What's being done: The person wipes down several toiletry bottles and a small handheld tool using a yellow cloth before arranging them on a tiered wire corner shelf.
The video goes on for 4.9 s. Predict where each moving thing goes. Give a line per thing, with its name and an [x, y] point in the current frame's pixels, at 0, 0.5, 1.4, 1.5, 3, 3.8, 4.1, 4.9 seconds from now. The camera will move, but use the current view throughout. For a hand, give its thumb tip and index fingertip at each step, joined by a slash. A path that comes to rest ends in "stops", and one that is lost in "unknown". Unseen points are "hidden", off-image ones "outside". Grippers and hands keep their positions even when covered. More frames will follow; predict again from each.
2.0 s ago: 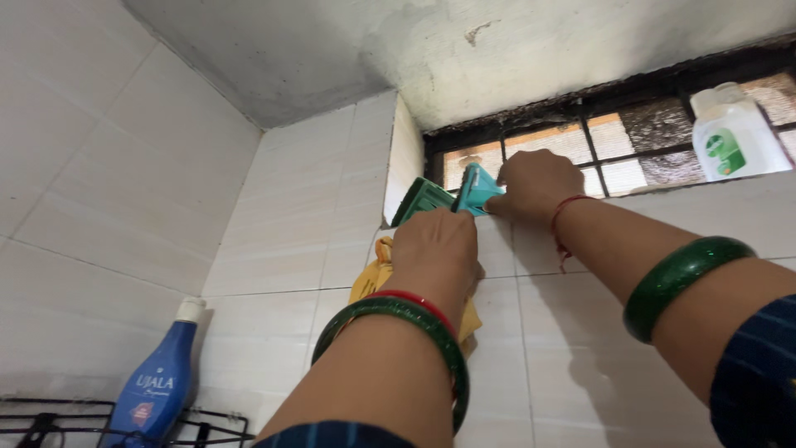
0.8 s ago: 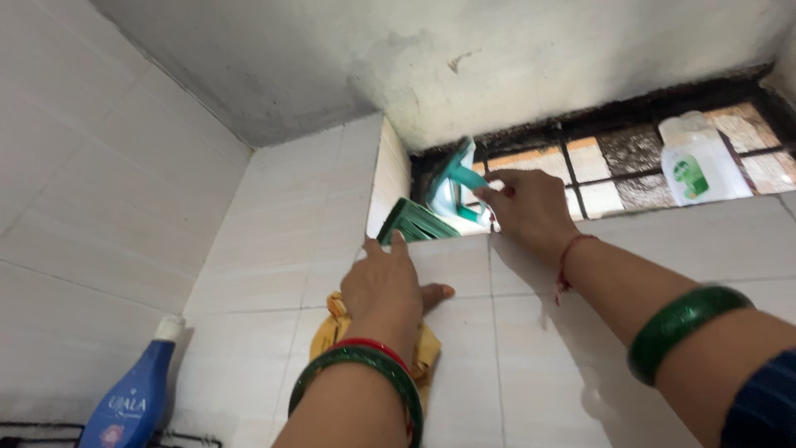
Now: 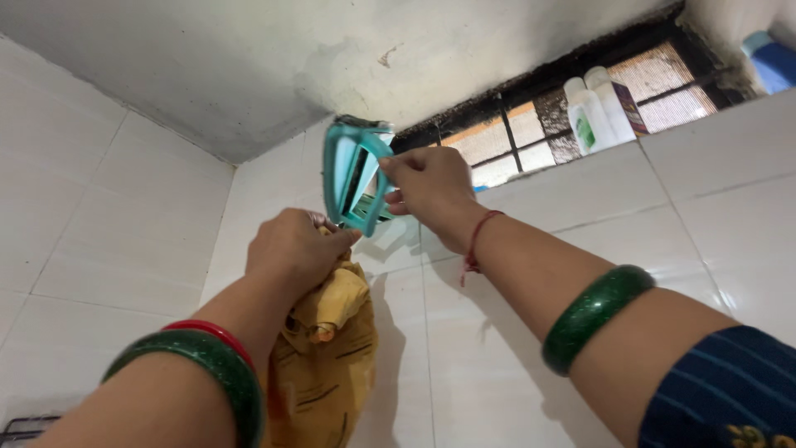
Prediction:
teal scrub brush with handle: [356, 174] [226, 221] [35, 310] outside outside [121, 353] [102, 374] [98, 389]
yellow patterned cloth: [321, 355] [260, 405] outside outside outside outside outside outside
left hand: [358, 238]/[336, 253] [299, 252]/[273, 276] [18, 245]/outside outside outside outside/[3, 420] outside outside
right hand: [382, 161]/[384, 172] [312, 215]/[302, 223] [20, 290]/[48, 315] [2, 307]/[52, 326] [36, 292]/[59, 309] [172, 332]/[167, 349] [152, 352]/[154, 366] [154, 364]/[164, 364]

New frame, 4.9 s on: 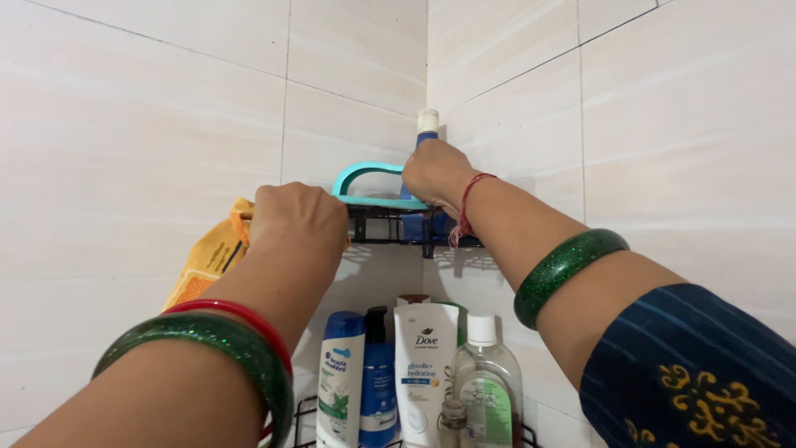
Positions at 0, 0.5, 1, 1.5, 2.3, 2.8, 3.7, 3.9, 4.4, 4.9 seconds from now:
teal scrub brush with handle: [372, 190] [376, 186] [378, 201] [370, 199] [382, 206] stops
yellow patterned cloth: [214, 259] [222, 276] [216, 314] [232, 301] outside outside outside outside outside [449, 352]
clear Dettol bottle with amber liquid: [486, 391] [486, 391] [486, 391] [486, 391] [486, 391] [530, 419] [565, 429] [597, 422] [678, 356] outside
left hand: [322, 244]/[321, 238] [325, 265]/[323, 232] [334, 258]/[326, 227] [329, 269]/[318, 222] [427, 354]/[411, 341] [467, 386]/[422, 353] [423, 436]/[427, 412] [436, 431]/[439, 390] [587, 389]/[489, 319] [585, 120]/[464, 135]
right hand: [415, 166]/[421, 169] [424, 169]/[416, 164] [401, 190]/[413, 178] [418, 194]/[412, 171] [497, 316]/[497, 302] [505, 350]/[510, 303] [525, 358]/[532, 313] [537, 342]/[540, 292] [554, 242]/[522, 189] [651, 163]/[590, 111]

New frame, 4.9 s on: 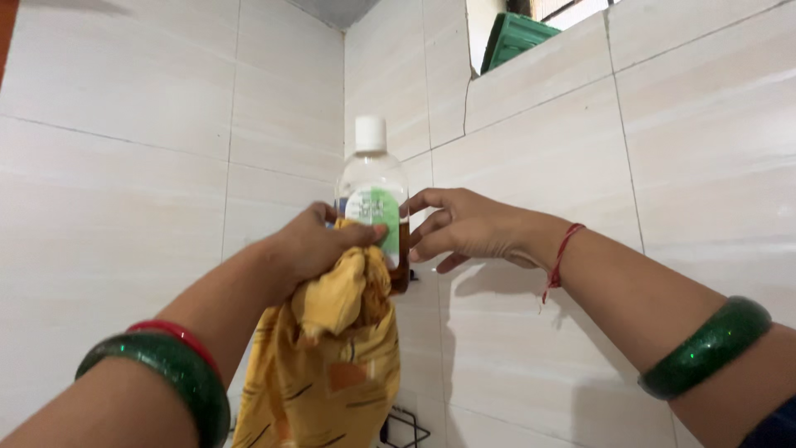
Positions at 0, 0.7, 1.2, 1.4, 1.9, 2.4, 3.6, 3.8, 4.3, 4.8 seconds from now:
teal scrub brush with handle: [340, 205] [312, 239] [300, 242] [312, 249] [308, 243] [306, 245] [296, 240] [286, 241] [283, 209] [369, 125]
yellow patterned cloth: [326, 355] [248, 305] [192, 287] [206, 292] [201, 282] [201, 290] [200, 307] [187, 308] [249, 337] [328, 268]
clear Dettol bottle with amber liquid: [372, 212] [394, 156] [344, 194] [337, 208] [328, 221] [318, 225] [304, 222] stops
left hand: [385, 229]/[342, 226] [289, 253]/[297, 233] [279, 276]/[280, 272] [289, 275]/[292, 273] [279, 267]/[280, 265] [277, 278]/[280, 274] [277, 282]/[279, 280] [267, 287]/[270, 284] [275, 283]/[255, 248] [354, 203]/[349, 150]
right hand: [404, 253]/[402, 217] [391, 201]/[406, 184] [349, 229]/[366, 217] [343, 243]/[363, 233] [339, 252]/[346, 253] [337, 252]/[352, 248] [316, 252]/[316, 232] [308, 254]/[303, 245] [313, 204]/[310, 196] [405, 118]/[403, 103]

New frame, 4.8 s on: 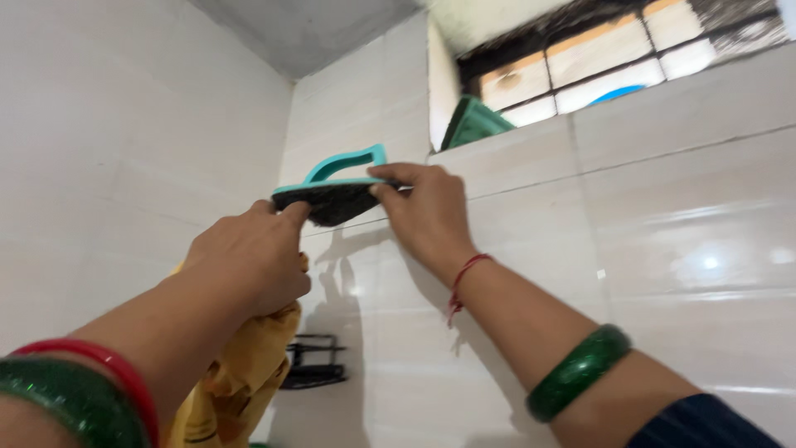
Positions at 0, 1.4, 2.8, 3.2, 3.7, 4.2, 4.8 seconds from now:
teal scrub brush with handle: [336, 187] [621, 97] [634, 82] hidden hidden hidden hidden
yellow patterned cloth: [243, 367] [549, 294] [119, 419] outside outside outside outside
left hand: [296, 278]/[297, 211] [614, 254]/[549, 191] [222, 305]/[204, 294] [127, 412]/[122, 410] outside outside outside
right hand: [375, 186]/[373, 170] [663, 95]/[657, 89] [357, 199]/[387, 221] [265, 376]/[292, 375] outside outside outside

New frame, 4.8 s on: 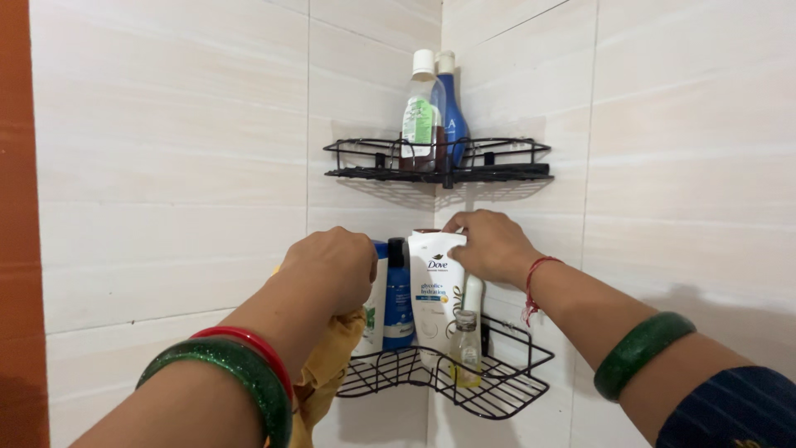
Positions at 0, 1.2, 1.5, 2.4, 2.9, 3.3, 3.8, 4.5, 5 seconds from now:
yellow patterned cloth: [326, 363] [290, 391] [308, 386] [393, 395] [371, 394] [399, 378] [331, 376] [462, 256] [731, 189]
white Dove tube: [437, 292] [321, 287] [323, 281] [377, 269] [377, 269] [377, 269] [377, 269] [377, 269] hidden
small glass bottle of yellow oil: [466, 352] [466, 352] [466, 352] [466, 348] [467, 325] [484, 232] [433, 175] [521, 11] outside
left hand: [355, 284]/[365, 279] [312, 309]/[342, 288] [329, 306]/[363, 288] [414, 323]/[429, 306] [408, 306]/[428, 290] [486, 287]/[443, 262] [458, 217]/[392, 216] [559, 19]/[480, 80] outside
right hand: [453, 257]/[450, 236] [371, 236]/[374, 233] [383, 231]/[381, 224] [471, 335]/[446, 314] [468, 308]/[465, 293] [467, 191]/[488, 204] [440, 108]/[450, 144] [560, 64]/[535, 37] outside

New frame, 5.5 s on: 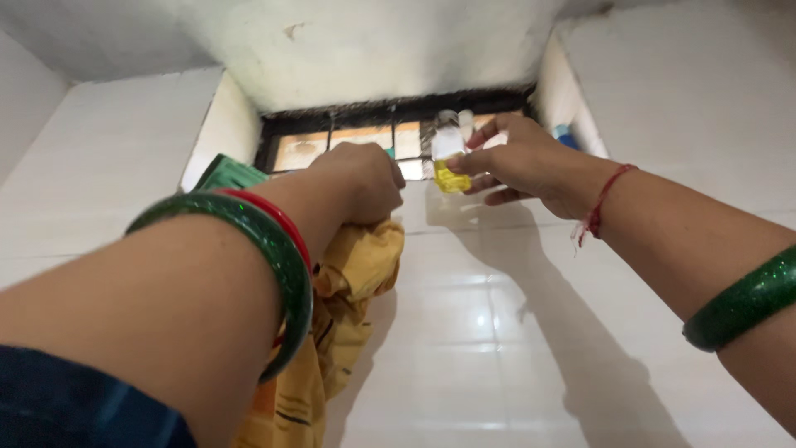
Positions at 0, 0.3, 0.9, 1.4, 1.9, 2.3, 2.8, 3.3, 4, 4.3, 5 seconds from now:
yellow patterned cloth: [338, 311] [388, 277] [380, 288] [389, 266] [315, 244] [316, 252] [309, 267] [358, 320] [214, 336] [83, 355] outside
small glass bottle of yellow oil: [450, 154] [504, 161] [484, 145] [490, 157] [497, 155] [496, 149] [492, 152] [499, 156] [499, 156] hidden hidden
left hand: [393, 203]/[401, 191] [404, 210]/[412, 206] [404, 233]/[397, 216] [411, 214]/[393, 205] [398, 212]/[396, 215] [397, 222]/[398, 227] [392, 232]/[389, 233] [379, 193]/[360, 208] [196, 202]/[218, 223] [49, 220]/[47, 228] outside
right hand: [449, 162]/[472, 151] [501, 172]/[523, 157] [477, 155]/[502, 140] [478, 184]/[507, 154] [484, 179]/[510, 162] [487, 177]/[505, 169] [490, 178]/[506, 174] [428, 190]/[434, 180] [196, 234]/[208, 205] [73, 249]/[83, 221] outside

